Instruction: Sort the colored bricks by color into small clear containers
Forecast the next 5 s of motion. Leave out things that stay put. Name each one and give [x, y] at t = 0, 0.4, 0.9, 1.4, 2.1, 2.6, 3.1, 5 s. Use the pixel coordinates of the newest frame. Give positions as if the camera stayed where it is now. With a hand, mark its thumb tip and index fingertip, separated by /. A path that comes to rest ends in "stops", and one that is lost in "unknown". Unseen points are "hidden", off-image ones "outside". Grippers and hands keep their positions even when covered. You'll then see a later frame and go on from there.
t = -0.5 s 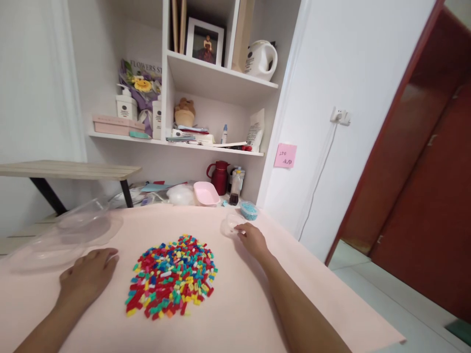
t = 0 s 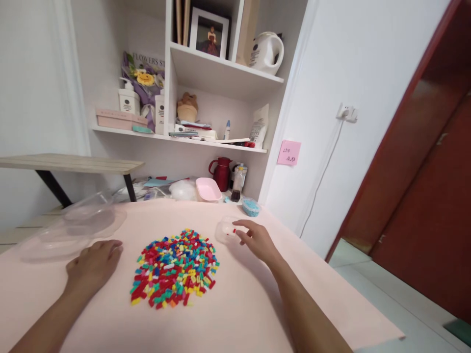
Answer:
small red brick: [212, 284] [212, 284] [212, 284] [212, 281] [237, 222] hidden hidden hidden
right hand: [239, 232]/[234, 227] [221, 273]/[222, 275] [220, 290]/[213, 283] [215, 286]/[214, 282] [242, 220]/[241, 220] [225, 249]/[221, 255] [222, 260]/[216, 259] [227, 261]/[216, 259]

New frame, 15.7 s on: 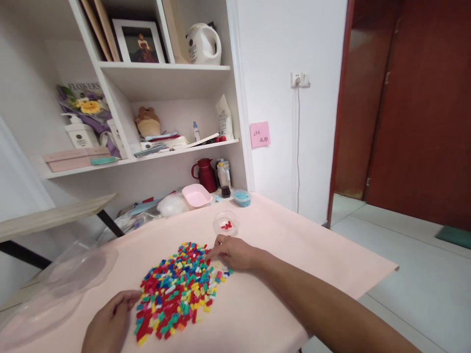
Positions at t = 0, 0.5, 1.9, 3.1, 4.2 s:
small red brick: hidden [216, 256] [220, 229] [235, 212] hidden
left hand: [126, 302]/[138, 297] [130, 300]/[140, 298] [139, 306]/[145, 301] stops
right hand: [221, 256]/[208, 259] [223, 253]/[215, 251] [226, 229]/[221, 231] [236, 214]/[236, 215] [223, 252]/[214, 258]

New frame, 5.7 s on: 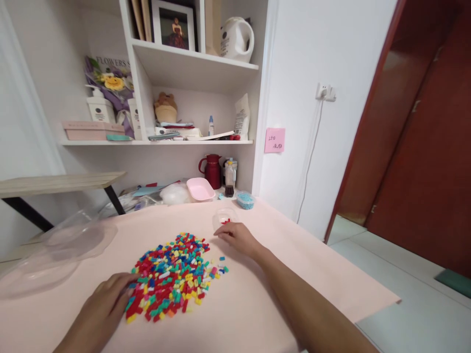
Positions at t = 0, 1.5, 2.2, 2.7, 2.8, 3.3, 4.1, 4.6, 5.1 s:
small red brick: hidden [211, 252] [230, 218] hidden hidden hidden hidden hidden hidden
small red brick: hidden hidden [211, 254] [211, 254] [211, 254] [222, 220] hidden hidden hidden
right hand: [222, 235]/[215, 237] [215, 256]/[210, 253] [232, 217]/[229, 217] [218, 251]/[211, 248] [217, 253]/[211, 249] [227, 222]/[224, 225] [210, 286]/[205, 275] [210, 275]/[204, 266] [220, 261]/[210, 262]

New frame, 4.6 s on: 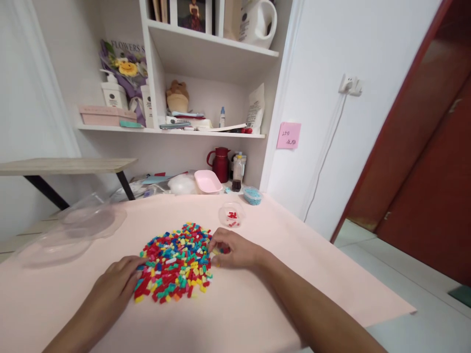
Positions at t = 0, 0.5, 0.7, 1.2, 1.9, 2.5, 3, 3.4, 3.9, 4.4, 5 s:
small red brick: hidden [219, 253] [219, 253] [219, 253] [217, 250] [241, 207] hidden hidden hidden hidden hidden
small bunch of mixed-color bricks: [219, 252] [233, 260] [233, 260] [233, 260] [233, 260] [233, 260] [233, 260] [233, 260] [233, 260] [233, 260] hidden
right hand: [216, 264]/[210, 256] [226, 252]/[216, 252] [227, 248]/[219, 249] [221, 243]/[217, 246] [220, 253]/[218, 249] [244, 205]/[244, 203] [216, 248]/[212, 247] [213, 259]/[208, 255] [213, 264]/[210, 261] [242, 206]/[240, 203] [210, 275]/[206, 266]

